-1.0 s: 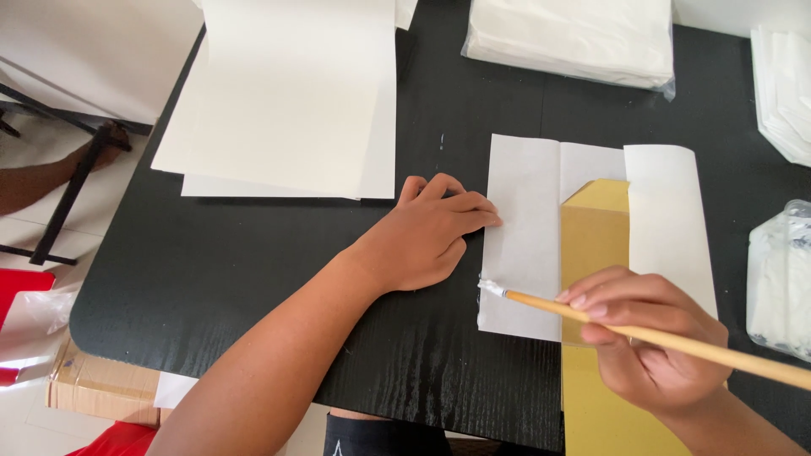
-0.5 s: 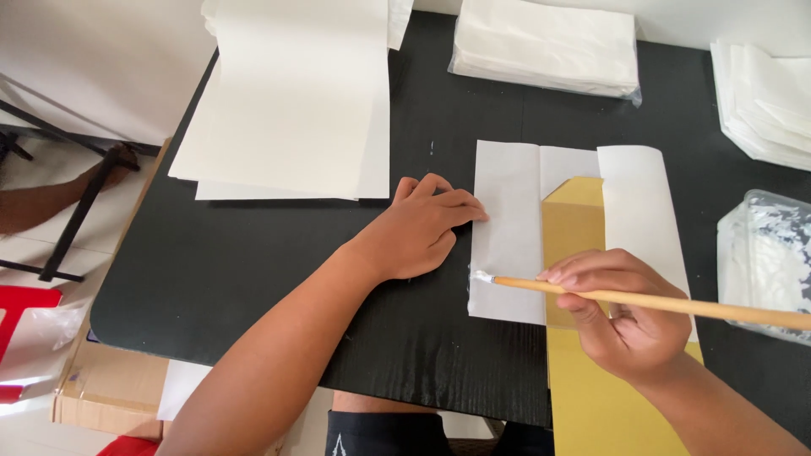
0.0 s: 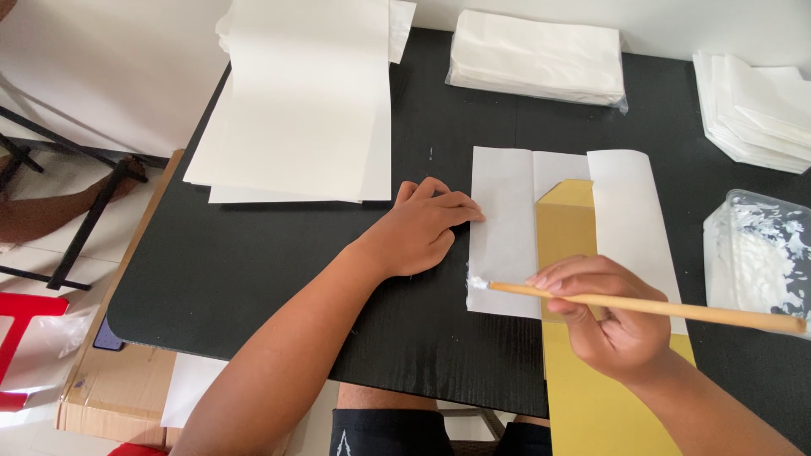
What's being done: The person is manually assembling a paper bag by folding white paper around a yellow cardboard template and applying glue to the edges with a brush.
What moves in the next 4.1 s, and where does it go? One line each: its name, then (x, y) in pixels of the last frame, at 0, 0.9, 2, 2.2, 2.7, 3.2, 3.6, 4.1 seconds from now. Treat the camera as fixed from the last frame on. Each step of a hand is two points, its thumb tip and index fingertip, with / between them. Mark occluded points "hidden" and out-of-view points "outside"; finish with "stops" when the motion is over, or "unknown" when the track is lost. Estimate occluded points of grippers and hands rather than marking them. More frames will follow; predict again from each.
wooden-handled glue brush: (637, 304) (640, 315) (633, 282) (635, 284) (635, 218) (631, 179) (618, 165) (612, 178)
left hand: (442, 224)/(482, 221) (443, 223)/(481, 222) (444, 223)/(482, 223) (440, 221)/(481, 222) (449, 196)/(488, 204) (455, 173)/(495, 186) (448, 167)/(495, 190) (444, 167)/(495, 188)
right hand: (552, 302)/(550, 295) (561, 309)/(564, 301) (570, 283)/(571, 276) (565, 300)/(567, 291) (601, 222)/(609, 220) (576, 190)/(582, 186) (549, 180)/(554, 180) (544, 193)/(548, 194)

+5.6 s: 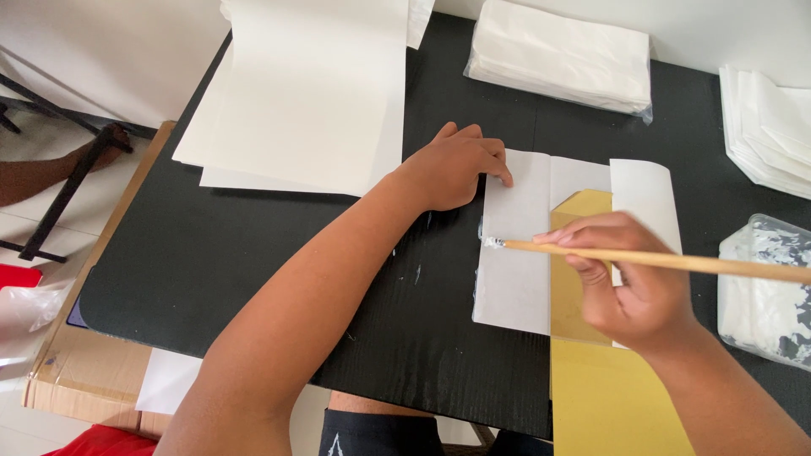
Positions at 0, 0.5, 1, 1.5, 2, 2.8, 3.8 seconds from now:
wooden-handled glue brush: (653, 258) (631, 261) (657, 258) (661, 273) (669, 249) (667, 140) (623, 131)
left hand: (455, 165)/(506, 190) (458, 164)/(507, 190) (456, 165)/(507, 189) (456, 165)/(508, 189) (453, 169)/(506, 190) (460, 158)/(499, 172) (452, 151)/(497, 165)
right hand: (576, 251)/(566, 250) (566, 249)/(554, 249) (584, 254)/(575, 253) (593, 270)/(581, 269) (621, 258)/(623, 253) (598, 154)/(602, 154) (564, 145)/(561, 153)

